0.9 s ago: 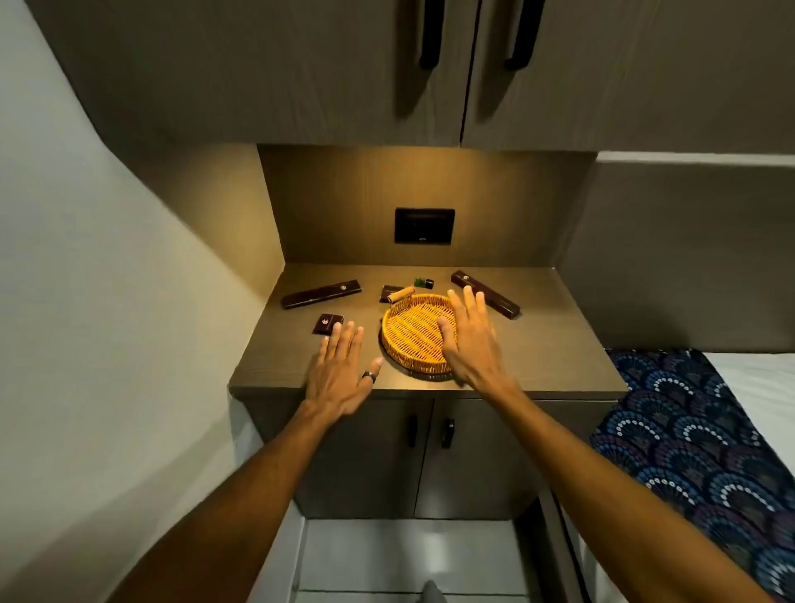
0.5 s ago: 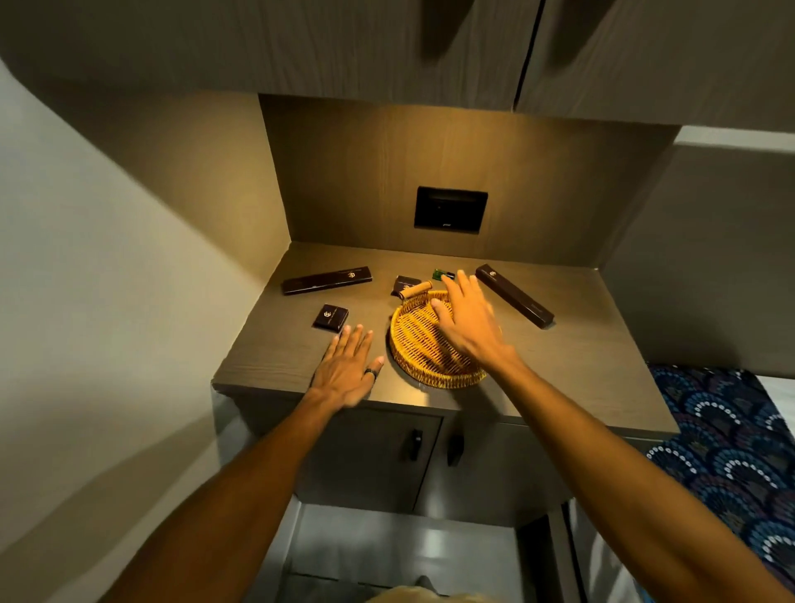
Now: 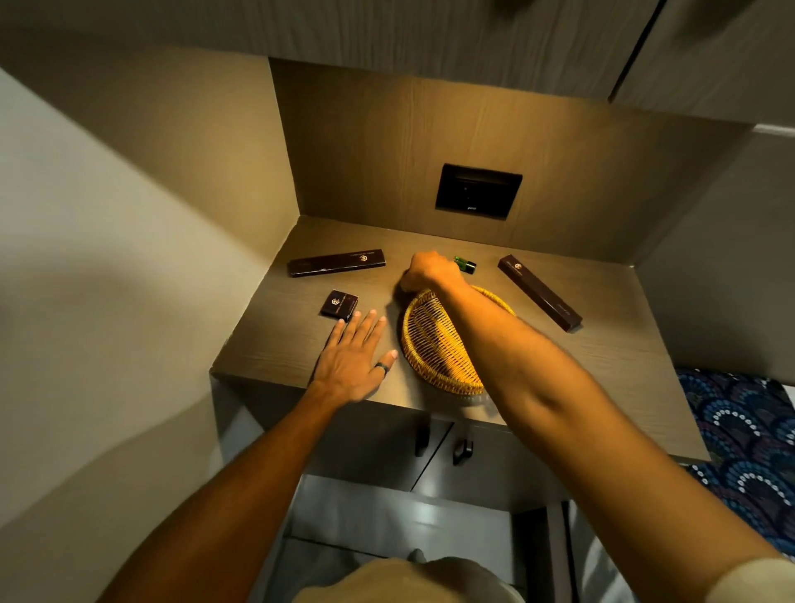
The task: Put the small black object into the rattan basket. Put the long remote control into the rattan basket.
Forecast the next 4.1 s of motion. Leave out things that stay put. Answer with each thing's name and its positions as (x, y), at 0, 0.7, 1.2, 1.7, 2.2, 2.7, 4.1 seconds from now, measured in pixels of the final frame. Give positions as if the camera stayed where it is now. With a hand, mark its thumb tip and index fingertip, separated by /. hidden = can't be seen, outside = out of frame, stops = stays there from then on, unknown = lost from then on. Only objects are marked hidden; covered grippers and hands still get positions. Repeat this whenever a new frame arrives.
small dark square box: (405, 285) (440, 301) (433, 350) stops
small dark square box: (339, 305) (339, 305) (339, 305) (339, 305) (365, 270) (462, 328) (457, 333)
long dark remote-like box: (540, 293) (540, 293) (540, 293) (540, 293) (540, 293) (540, 293) (537, 267)
left hand: (390, 350)/(381, 314) (392, 350)/(381, 314) (394, 349)/(384, 314) (390, 356)/(384, 333) (394, 349)/(382, 315) (396, 345)/(385, 309) (396, 344)/(387, 308)
right hand: (405, 286)/(416, 277) (449, 321)/(425, 284) (444, 365)/(419, 328) (341, 310)/(346, 267) (377, 293)/(369, 259) (475, 342)/(449, 316) (572, 300)/(563, 273)

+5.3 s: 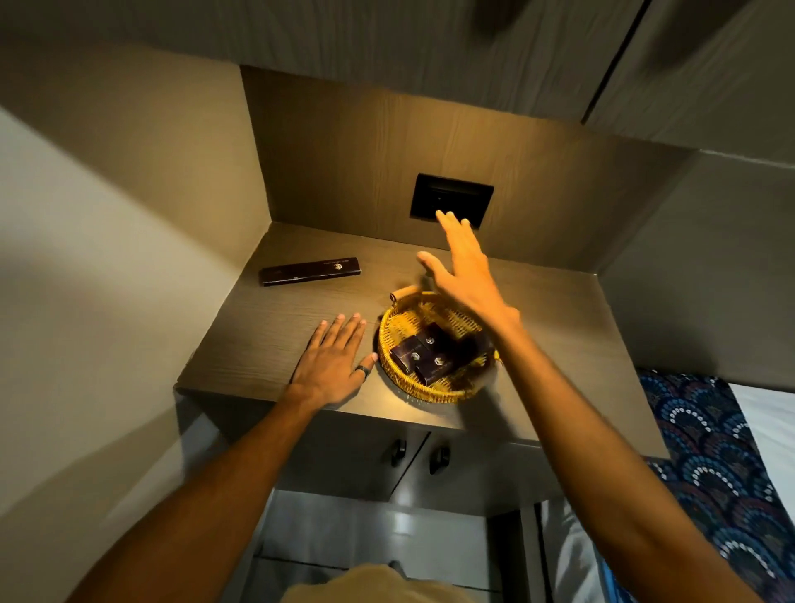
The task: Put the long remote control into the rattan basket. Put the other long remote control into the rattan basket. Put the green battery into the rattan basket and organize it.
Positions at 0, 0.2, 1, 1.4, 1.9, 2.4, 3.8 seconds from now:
long dark remote-like box: (309, 270) (309, 270) (360, 245) (434, 302) stops
left hand: (373, 354)/(361, 318) (368, 353)/(358, 316) (366, 347)/(356, 312) (367, 348)/(357, 314) (367, 348)/(357, 313) (368, 348)/(359, 313) (383, 293)/(378, 262)
right hand: (420, 255)/(439, 215) (340, 261)/(353, 225) (422, 250)/(394, 219) (483, 303)/(459, 273) (455, 282)/(452, 248) (432, 273)/(438, 263) (476, 325)/(501, 303)

